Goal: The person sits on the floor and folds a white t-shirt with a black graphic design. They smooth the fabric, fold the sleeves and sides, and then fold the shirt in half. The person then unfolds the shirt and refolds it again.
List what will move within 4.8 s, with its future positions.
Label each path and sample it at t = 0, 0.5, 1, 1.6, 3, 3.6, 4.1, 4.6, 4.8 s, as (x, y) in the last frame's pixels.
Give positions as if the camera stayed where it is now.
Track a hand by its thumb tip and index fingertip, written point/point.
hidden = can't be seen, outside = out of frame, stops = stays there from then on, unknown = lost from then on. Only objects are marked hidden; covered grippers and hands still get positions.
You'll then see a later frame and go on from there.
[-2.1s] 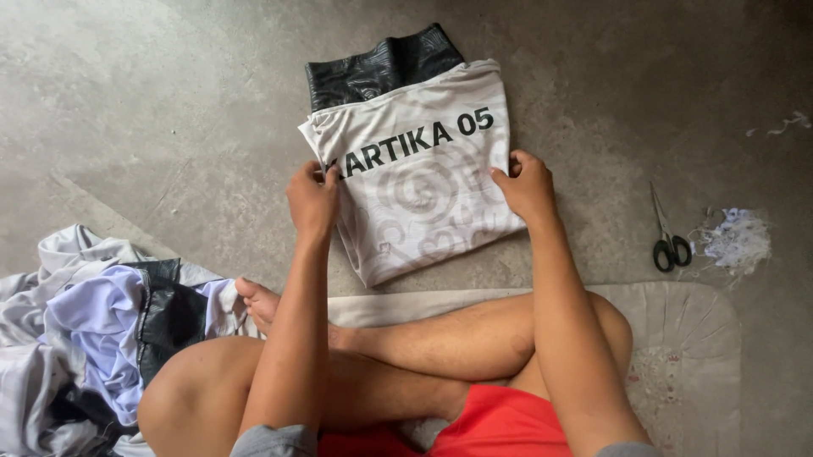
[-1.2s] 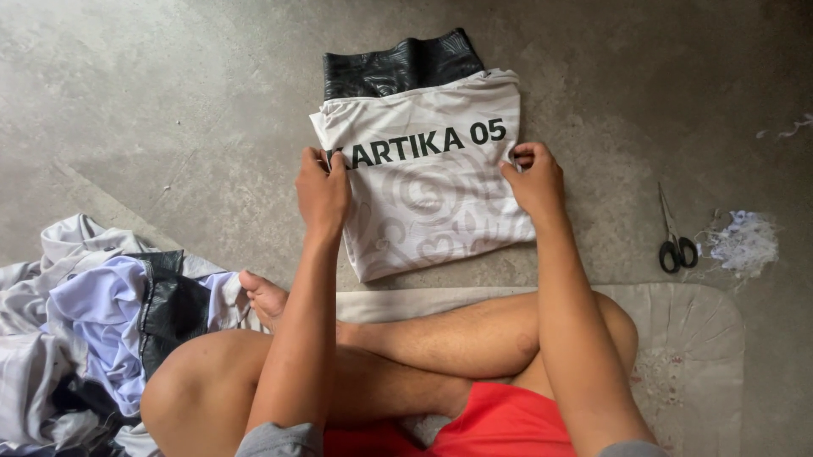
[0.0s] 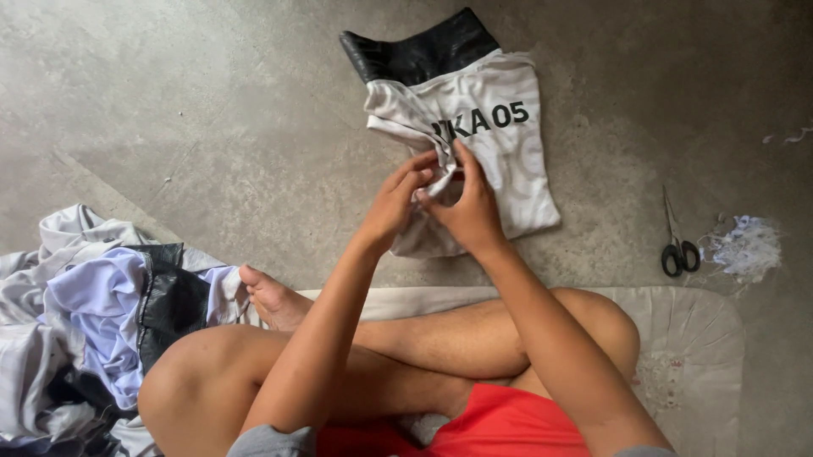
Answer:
white t-shirt with black graphic and collar: (464, 142) (470, 145) (468, 190) (495, 195) (503, 123) (437, 120) (436, 121) (365, 125) (390, 117)
left hand: (429, 171)/(439, 152) (424, 203)/(452, 172) (390, 146)/(397, 151) (420, 175)/(461, 203) (399, 167)/(379, 140) (455, 250)/(445, 182) (358, 146)/(354, 154) (227, 151)/(225, 179) (249, 179)/(173, 182)
right hand: (421, 198)/(457, 142) (452, 188)/(446, 151) (483, 155)/(473, 148) (495, 172)/(486, 170) (541, 153)/(533, 154) (484, 175)/(508, 158) (469, 180)/(480, 153) (545, 173)/(542, 161) (611, 168)/(617, 150)

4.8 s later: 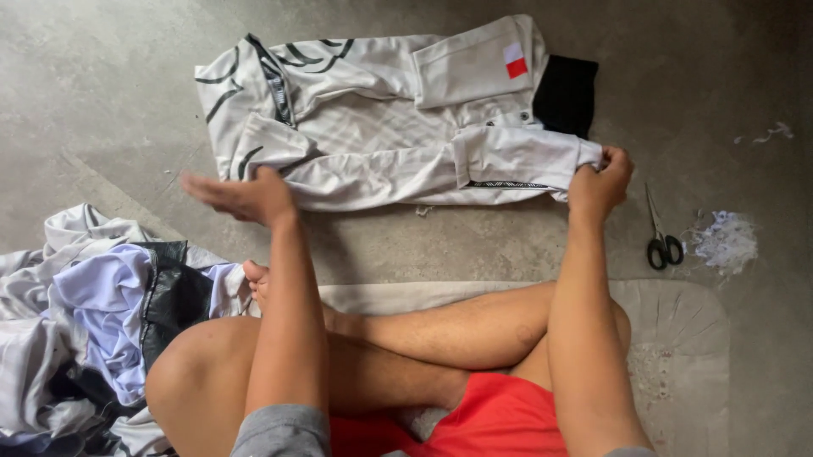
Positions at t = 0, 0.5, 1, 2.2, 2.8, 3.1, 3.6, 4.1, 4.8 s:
white t-shirt with black graphic and collar: (387, 122) (391, 136) (395, 155) (420, 207) (447, 139) (414, 198) (396, 148) (370, 126) (395, 118)
left hand: (254, 177)/(182, 178) (372, 170)/(353, 195) (402, 240)/(383, 233) (311, 147)/(307, 144) (273, 175)/(255, 140) (400, 230)/(340, 214) (346, 111)/(337, 95) (297, 164)/(262, 153) (322, 187)/(348, 208)
right hand: (595, 168)/(599, 151) (489, 211)/(483, 193) (492, 161)/(490, 131) (501, 170)/(509, 167) (521, 237)/(526, 230) (440, 236)/(453, 193) (499, 123)/(508, 117) (446, 181)/(451, 167) (430, 205)/(414, 196)

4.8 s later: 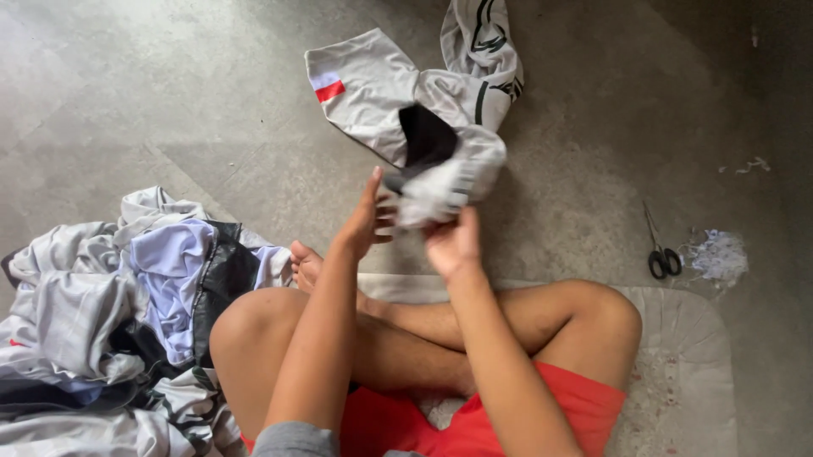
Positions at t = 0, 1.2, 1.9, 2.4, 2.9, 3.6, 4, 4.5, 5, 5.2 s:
white t-shirt with black graphic and collar: (432, 124) (429, 183) (460, 233) (451, 230) (485, 232) (474, 213) (461, 168) (460, 164) (480, 107) (479, 107)
left hand: (380, 164)/(388, 196) (323, 183)/(293, 185) (359, 235)/(284, 213) (444, 280)/(453, 262) (626, 277)/(621, 269) (464, 137)/(463, 115) (405, 53)/(386, 28) (399, 134)/(390, 122) (427, 92)/(419, 78) (395, 167)/(388, 136)
right hand: (458, 199)/(443, 193) (595, 183)/(585, 190) (481, 283)/(487, 263) (476, 266)/(480, 262) (623, 243)/(626, 245) (588, 180)/(596, 161) (640, 68)/(656, 61) (499, 179)/(511, 145) (460, 124)/(458, 106) (446, 248)/(440, 197)

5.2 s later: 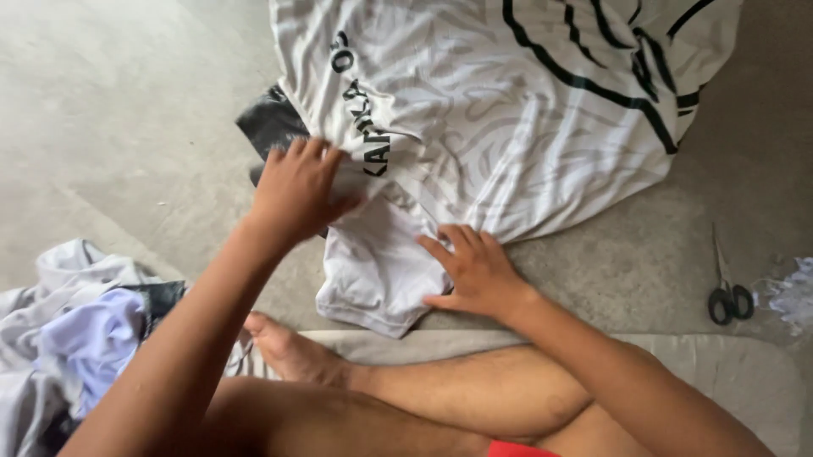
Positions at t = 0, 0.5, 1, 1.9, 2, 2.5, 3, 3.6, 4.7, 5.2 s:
white t-shirt with black graphic and collar: (476, 102) (456, 108) (450, 144) (427, 110) (426, 107) (438, 117) (460, 161) (475, 205) (457, 145) (455, 157)
left hand: (356, 206)/(343, 162) (306, 231)/(272, 239) (388, 274)/(389, 239) (377, 265)/(358, 234) (377, 264)/(360, 234) (377, 265)/(360, 235) (366, 288)/(350, 260) (376, 230)/(374, 202) (312, 203)/(295, 149) (290, 218)/(277, 214)
right hand: (430, 303)/(420, 238) (499, 272)/(505, 243) (578, 222)/(622, 199) (612, 169)/(618, 167) (619, 163)/(613, 166) (648, 175)/(664, 188) (724, 220)/(725, 220) (600, 209)/(636, 175) (419, 319)/(401, 264) (461, 283)/(444, 292)

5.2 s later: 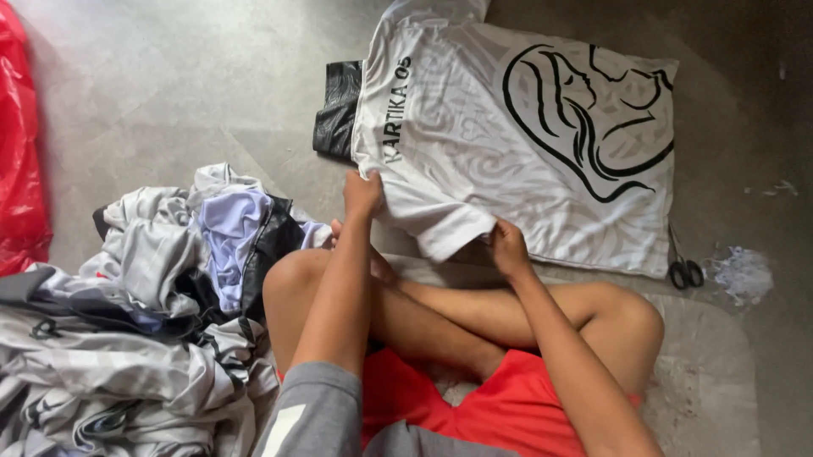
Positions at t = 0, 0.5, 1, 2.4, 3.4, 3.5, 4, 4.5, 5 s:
white t-shirt with black graphic and collar: (495, 140) (494, 150) (495, 148) (497, 147) (491, 139) (494, 138) (494, 145) (499, 149) (510, 105)
left hand: (375, 173)/(362, 175) (382, 201)/(384, 175) (450, 241)/(450, 227) (446, 261)/(433, 230) (435, 246)/(432, 233) (438, 249)/(429, 238) (432, 240)/(422, 233) (422, 231)/(414, 220) (437, 91)/(421, 70)
right hand: (493, 223)/(480, 230) (456, 273)/(463, 237) (502, 254)/(504, 239) (453, 228)/(448, 224) (496, 243)/(502, 229) (547, 252)/(552, 232) (592, 278)/(594, 268) (602, 266)/(609, 270) (655, 170)/(673, 158)

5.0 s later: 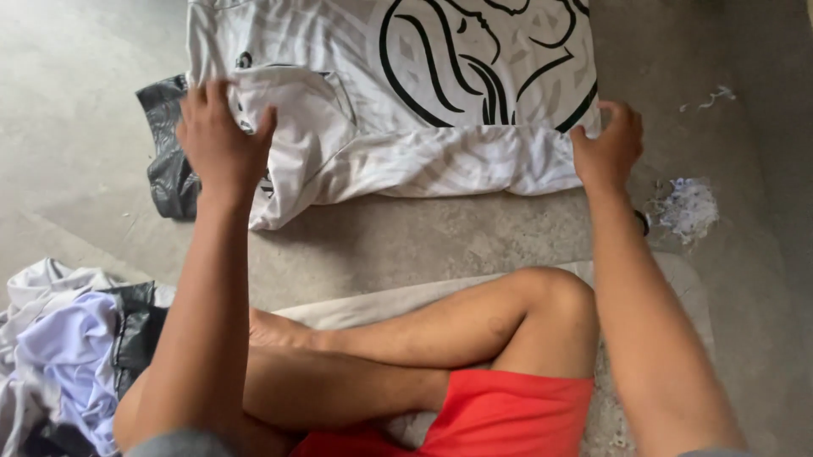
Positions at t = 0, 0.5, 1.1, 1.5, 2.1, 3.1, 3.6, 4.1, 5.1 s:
white t-shirt with black graphic and collar: (381, 95) (385, 106) (383, 113) (391, 115) (377, 135) (375, 124) (399, 129) (412, 132) (407, 134)
left hand: (270, 108)/(233, 87) (284, 209)/(268, 201) (235, 181)/(225, 205) (367, 221)/(355, 195) (351, 210)/(348, 195) (524, 249)/(528, 234) (563, 228)/(559, 217) (581, 213)/(570, 212) (526, 186)/(519, 169)
right hand: (582, 127)/(600, 107) (602, 176)/(604, 180) (618, 185)/(620, 181) (501, 204)/(499, 177) (565, 200)/(581, 189) (587, 224)/(596, 214) (602, 224)/(615, 198) (572, 225)/(577, 223) (602, 192)/(613, 190)

